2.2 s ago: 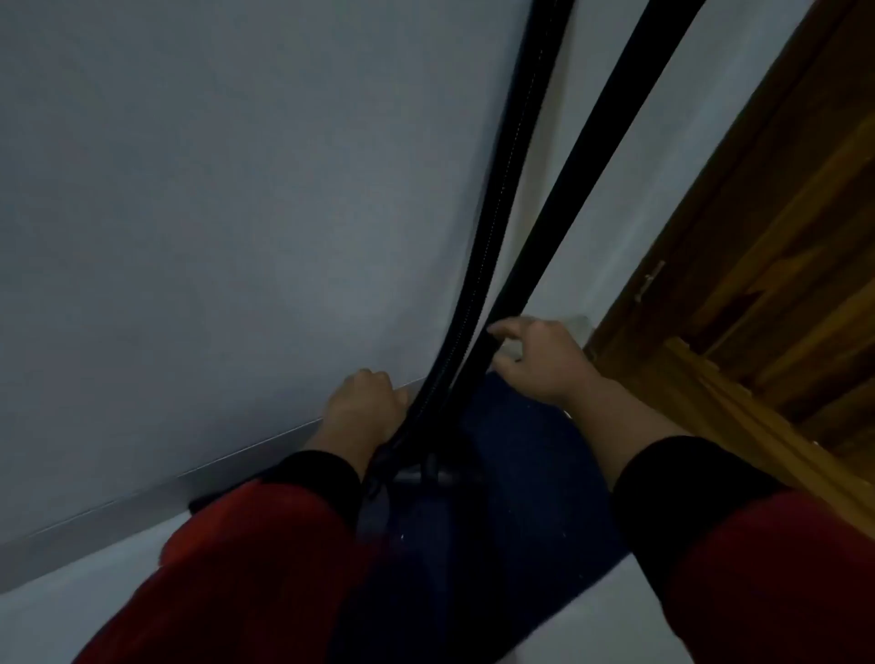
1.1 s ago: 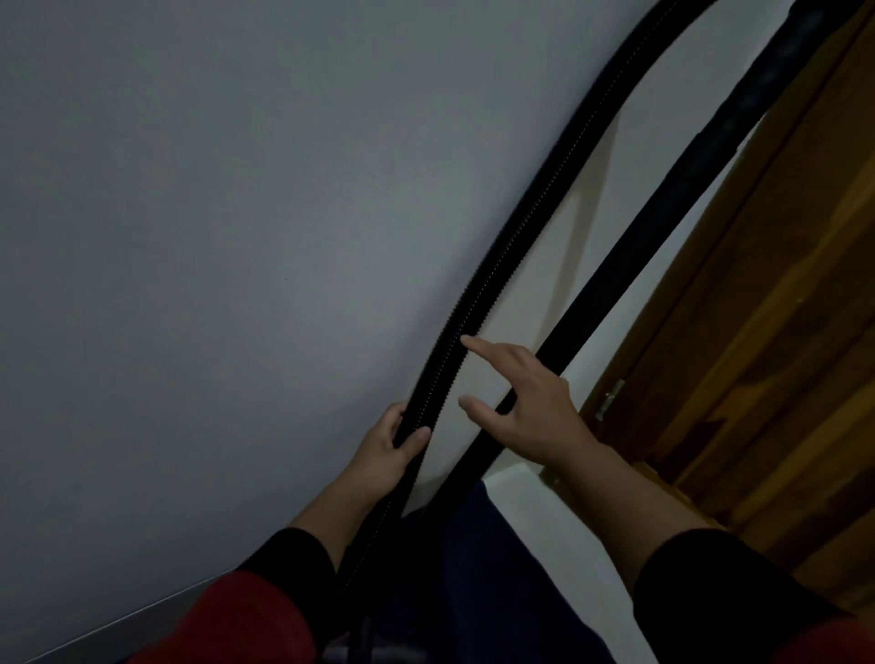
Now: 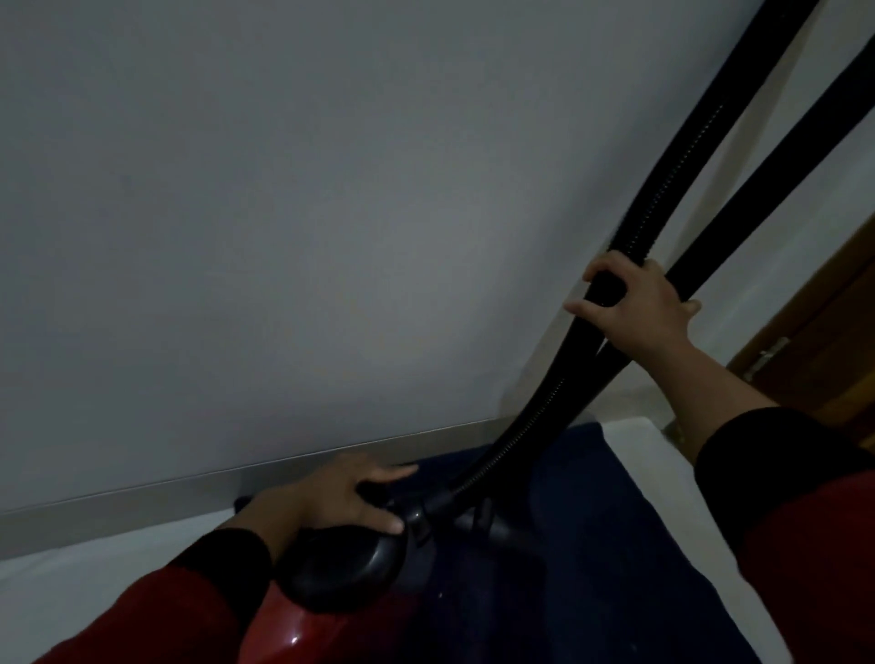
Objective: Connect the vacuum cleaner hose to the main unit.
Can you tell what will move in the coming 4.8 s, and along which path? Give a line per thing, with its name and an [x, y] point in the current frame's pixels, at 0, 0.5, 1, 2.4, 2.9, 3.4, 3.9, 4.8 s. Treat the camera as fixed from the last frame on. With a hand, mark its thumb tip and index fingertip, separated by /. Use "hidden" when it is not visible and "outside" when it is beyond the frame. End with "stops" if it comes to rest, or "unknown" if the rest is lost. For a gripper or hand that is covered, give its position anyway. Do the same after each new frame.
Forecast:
red and black vacuum cleaner body: [328, 596] [301, 599] outside hidden hidden hidden hidden hidden
black vacuum hose with wand and floor nozzle: [663, 253] [692, 170] hidden hidden hidden hidden hidden hidden
right hand: [567, 300]/[587, 281] [574, 299]/[570, 270] [782, 101]/[596, 69] unknown

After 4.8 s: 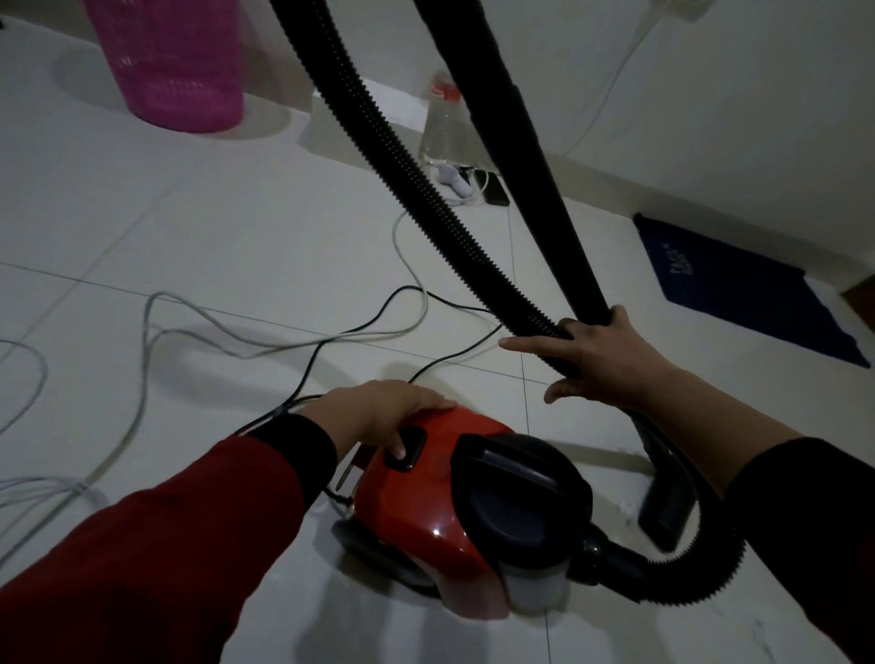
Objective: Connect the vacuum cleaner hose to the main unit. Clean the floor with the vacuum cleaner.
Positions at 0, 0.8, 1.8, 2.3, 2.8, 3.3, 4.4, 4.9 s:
black vacuum hose with wand and floor nozzle: [563, 260] [523, 252] [809, 53] [713, 119] [649, 186] [688, 249] outside outside
left hand: [391, 453]/[452, 399] [480, 230]/[570, 153] outside outside outside/[568, 59] unknown
right hand: [539, 395]/[508, 329] [531, 404]/[503, 335] [742, 60]/[670, 173] [665, 141]/[641, 248] [617, 179]/[611, 305] [614, 271]/[623, 345] outside outside

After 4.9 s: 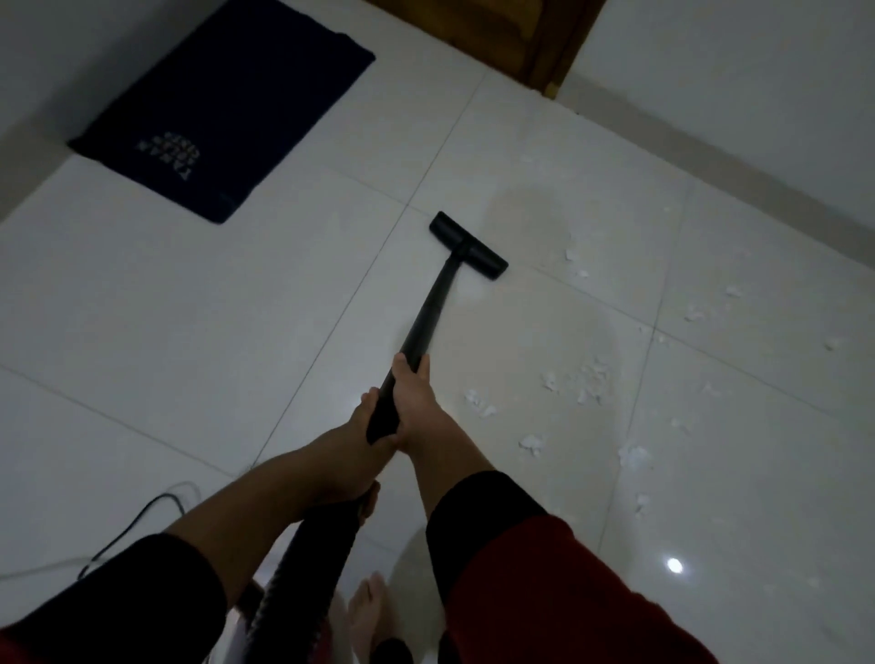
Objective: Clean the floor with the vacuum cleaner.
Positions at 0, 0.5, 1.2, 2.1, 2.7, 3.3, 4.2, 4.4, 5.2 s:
black vacuum hose with wand and floor nozzle: [412, 353] [483, 233] [510, 111] [560, 91] [599, 129] [615, 188] [612, 246] [619, 250] [621, 276]
left hand: [411, 424]/[387, 376] [484, 278]/[470, 256] [507, 132]/[499, 125] [568, 108]/[546, 89] [613, 144]/[595, 129] [638, 220]/[607, 198] [642, 286]/[612, 259] [646, 291]/[611, 262] [649, 321]/[623, 290]
right hand: [387, 354]/[416, 348] [466, 244]/[483, 248] [494, 120]/[511, 132] [549, 102]/[557, 112] [583, 141]/[586, 151] [601, 194]/[603, 200] [593, 254]/[593, 255] [603, 258]/[603, 262] [605, 282]/[603, 286]

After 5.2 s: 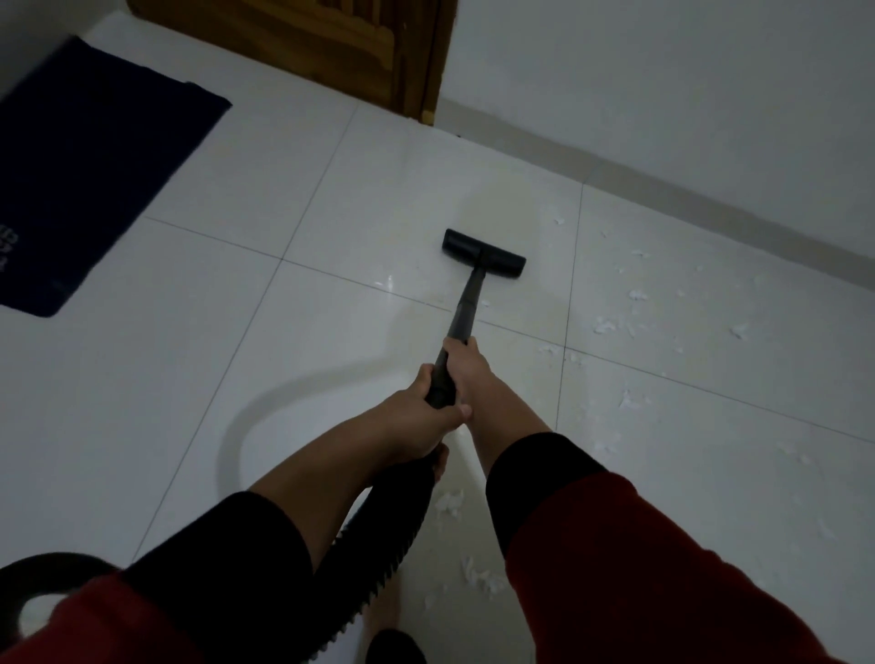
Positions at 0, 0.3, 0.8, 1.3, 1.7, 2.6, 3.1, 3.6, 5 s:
black vacuum hose with wand and floor nozzle: [457, 338] [420, 408] [414, 523] [424, 659] outside outside outside outside outside
left hand: [468, 404]/[451, 361] [428, 505]/[406, 438] outside/[405, 579] outside outside unknown
right hand: [450, 342]/[459, 341] [412, 407]/[424, 398] [407, 518]/[422, 493] [410, 646]/[433, 600] outside outside outside outside outside

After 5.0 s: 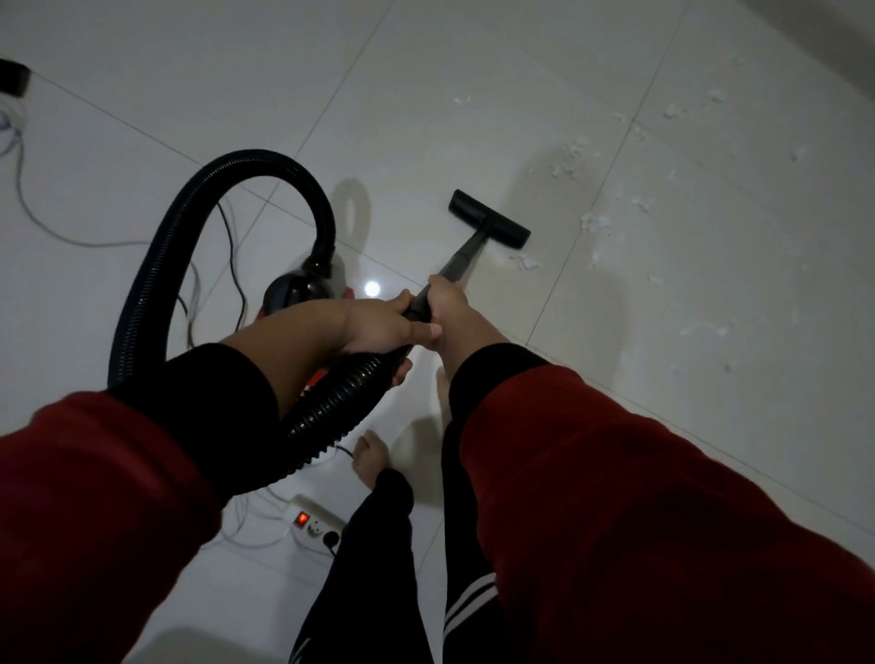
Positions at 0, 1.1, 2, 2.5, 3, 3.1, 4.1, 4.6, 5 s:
black vacuum hose with wand and floor nozzle: [440, 283] [397, 362] [482, 324] [580, 233] [619, 158] [625, 132] outside outside outside
left hand: [437, 332]/[425, 297] [372, 423]/[379, 375] [471, 382]/[461, 336] [587, 279]/[569, 244] [631, 191]/[610, 164] [637, 161]/[617, 138] outside outside outside
right hand: [431, 283]/[448, 282] [389, 351]/[414, 352] [466, 324]/[490, 322] [559, 240]/[572, 238] [598, 167]/[608, 171] [603, 143]/[612, 149] outside outside outside

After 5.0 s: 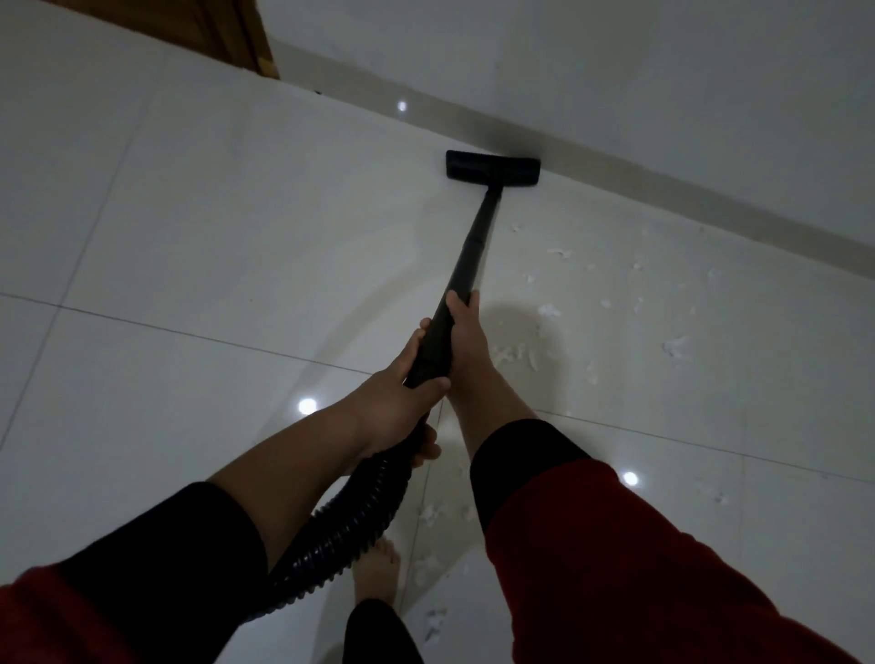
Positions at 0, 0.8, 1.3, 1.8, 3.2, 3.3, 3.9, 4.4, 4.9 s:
black vacuum hose with wand and floor nozzle: [458, 290] [520, 375] [506, 426] [506, 458] outside outside outside outside outside
left hand: [450, 379]/[427, 321] [506, 478]/[485, 417] [489, 552]/[474, 470] [487, 585]/[483, 511] outside outside outside outside outside
right hand: [441, 300]/[455, 293] [500, 377]/[509, 363] [485, 424]/[503, 403] [488, 450]/[503, 429] outside outside outside outside outside

